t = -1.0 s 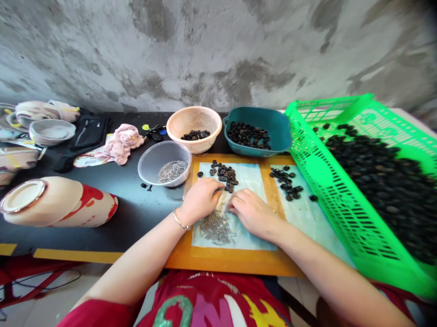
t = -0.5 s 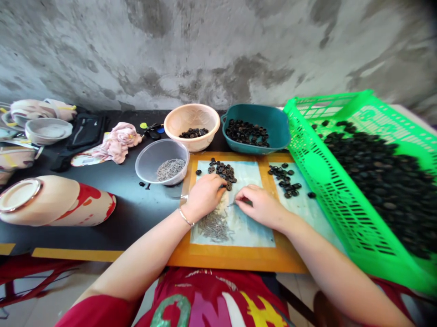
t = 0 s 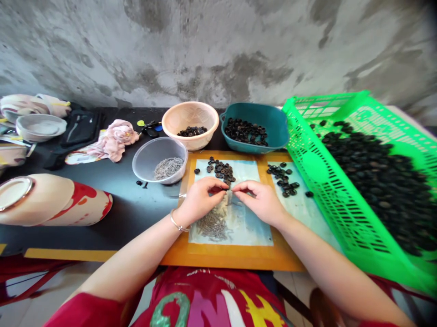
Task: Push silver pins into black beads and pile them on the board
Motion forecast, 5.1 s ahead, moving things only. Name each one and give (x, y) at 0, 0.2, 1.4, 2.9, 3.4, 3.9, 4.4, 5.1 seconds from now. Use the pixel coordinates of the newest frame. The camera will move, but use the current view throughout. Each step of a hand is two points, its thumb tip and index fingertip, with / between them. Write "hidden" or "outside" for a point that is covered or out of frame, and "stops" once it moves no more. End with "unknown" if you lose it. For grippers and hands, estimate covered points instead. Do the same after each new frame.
round black bead: hidden hidden hidden (237, 191) (235, 193) (235, 197) (233, 200) (233, 207)
left hand: (225, 192)/(228, 188) (230, 196)/(230, 190) (230, 198)/(232, 194) (231, 194)/(228, 188) (232, 196)/(230, 191) (234, 197)/(231, 192) (235, 195)/(232, 196) (237, 199)/(230, 205)
right hand: (236, 192)/(231, 191) (235, 193)/(232, 190) (236, 195)/(233, 191) (235, 195)/(235, 189) (234, 197)/(234, 189) (233, 202)/(234, 195) (232, 206)/(232, 196) (230, 212)/(223, 200)

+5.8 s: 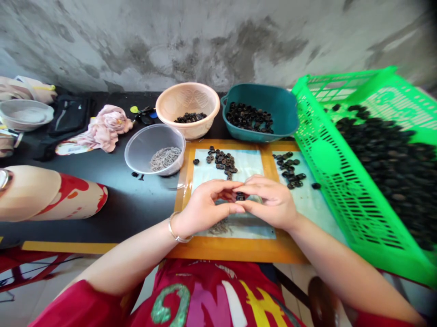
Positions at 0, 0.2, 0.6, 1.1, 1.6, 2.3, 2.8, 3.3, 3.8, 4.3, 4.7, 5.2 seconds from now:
flat black bead: (196, 162) (196, 162) (196, 162) hidden hidden (224, 178) (228, 180) (233, 181) (233, 184) (233, 184) (230, 180) (229, 180)
thin silver pin: hidden hidden hidden hidden hidden (233, 191) (238, 176) (237, 177) (237, 181) (236, 182) hidden hidden
left hand: (248, 211)/(243, 185) (248, 208)/(244, 188) (249, 211)/(246, 192) (206, 169)/(208, 156) (214, 182)/(226, 176) (223, 181)/(226, 174) (226, 180)/(223, 170) (234, 184)/(235, 180) (235, 187)/(237, 183) (236, 187)/(233, 180) (231, 183)/(228, 175) (233, 184)/(229, 176)
right hand: (238, 202)/(233, 195) (237, 201)/(234, 197) (239, 200)/(235, 197) (395, 135)/(342, 131) (232, 197)/(231, 198) (238, 187)/(236, 190) (242, 180)/(238, 177) (238, 181)/(235, 176) (241, 185)/(235, 178) (248, 178)/(247, 169) (279, 169)/(279, 167) (244, 182)/(241, 177)

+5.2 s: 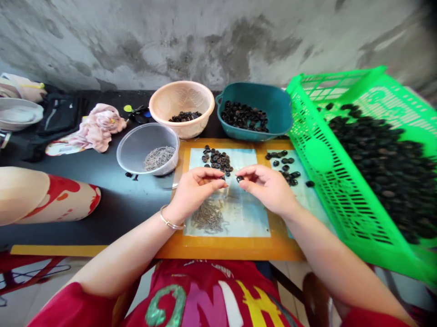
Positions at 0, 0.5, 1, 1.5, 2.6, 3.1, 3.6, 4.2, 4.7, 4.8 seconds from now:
round black bead: (240, 179) (233, 184) (232, 186) (232, 187) (231, 196) (229, 198) (231, 196) (234, 198) hidden hidden
left hand: (227, 183)/(224, 175) (230, 190)/(227, 182) (230, 190)/(230, 183) (232, 190)/(229, 185) (235, 189)/(228, 197) (235, 190)/(225, 200) (232, 187)/(226, 200) (244, 211)/(239, 195) (214, 173)/(217, 168) (213, 175)/(216, 171)
right hand: (238, 181)/(236, 176) (233, 190)/(232, 179) (233, 191)/(231, 181) (233, 191)/(231, 184) (231, 199)/(230, 193) (227, 202)/(221, 191) (230, 201)/(225, 194) (232, 202)/(228, 199) (387, 143)/(312, 136) (324, 144)/(287, 147)

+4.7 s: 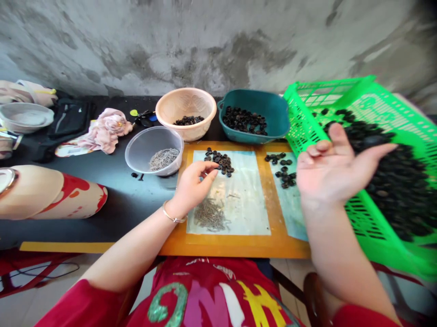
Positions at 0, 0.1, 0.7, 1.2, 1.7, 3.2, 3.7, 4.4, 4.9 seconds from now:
left hand: (217, 173)/(219, 168) (215, 175)/(218, 171) (222, 182)/(227, 172) (229, 177)/(229, 173) (221, 171)/(221, 168) (236, 187)/(231, 181) (234, 185)/(234, 180) (233, 180)/(229, 175) (234, 182)/(230, 177)
right hand: (372, 143)/(307, 138) (317, 144)/(284, 148) (233, 191)/(233, 194) (240, 185)/(233, 186) (222, 202)/(218, 200) (233, 181)/(236, 183) (235, 181)/(236, 183) (269, 163)/(267, 162) (282, 168)/(286, 172)

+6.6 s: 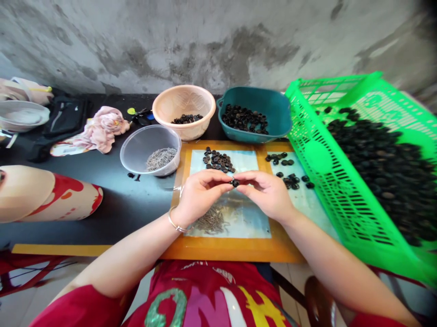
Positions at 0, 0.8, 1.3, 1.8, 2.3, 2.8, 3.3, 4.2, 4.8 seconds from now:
round black bead: (235, 183) (234, 183) (237, 190) (237, 191) (238, 192) (239, 196) (241, 190) hidden hidden
left hand: (233, 187)/(232, 181) (232, 185)/(233, 182) (238, 188)/(235, 189) (237, 190)/(237, 190) (238, 192)/(236, 191) (239, 194)/(236, 193) (242, 198)/(241, 176) (221, 171)/(221, 162) (216, 183)/(222, 176)
right hand: (236, 187)/(233, 178) (236, 188)/(233, 179) (236, 193)/(236, 188) (237, 194)/(234, 188) (238, 198)/(236, 189) (238, 202)/(225, 186) (239, 193)/(231, 183) (368, 150)/(304, 145) (242, 184)/(242, 183)

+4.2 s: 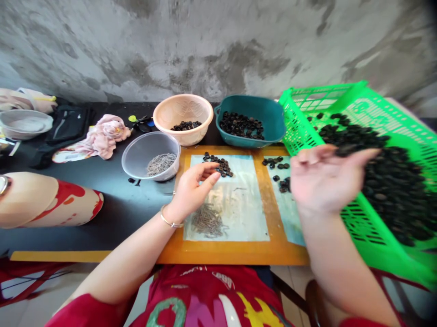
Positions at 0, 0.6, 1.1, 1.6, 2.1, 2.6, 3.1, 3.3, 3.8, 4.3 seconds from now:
flat black bead: hidden (216, 185) (221, 190) (217, 185) (216, 184) (222, 184) (229, 183) (228, 184) (226, 184) (230, 184)
thin silver pin: (240, 189) (237, 189) (234, 188) stops
left hand: (220, 175)/(219, 166) (215, 187)/(220, 180) (226, 194)/(227, 185) (216, 178)/(216, 180) (219, 188)/(218, 181) (215, 176)/(212, 167) (228, 187)/(232, 181) (229, 187)/(232, 182) (229, 186)/(229, 183) (232, 189)/(229, 184)
right hand: (353, 154)/(296, 150) (240, 187)/(240, 187) (237, 188)/(237, 190) (237, 187)/(235, 189) (238, 185)/(238, 187) (239, 184)/(238, 187) (234, 179)/(236, 182) (232, 179)/(235, 183) (232, 183)/(232, 186) (231, 182)/(235, 187)

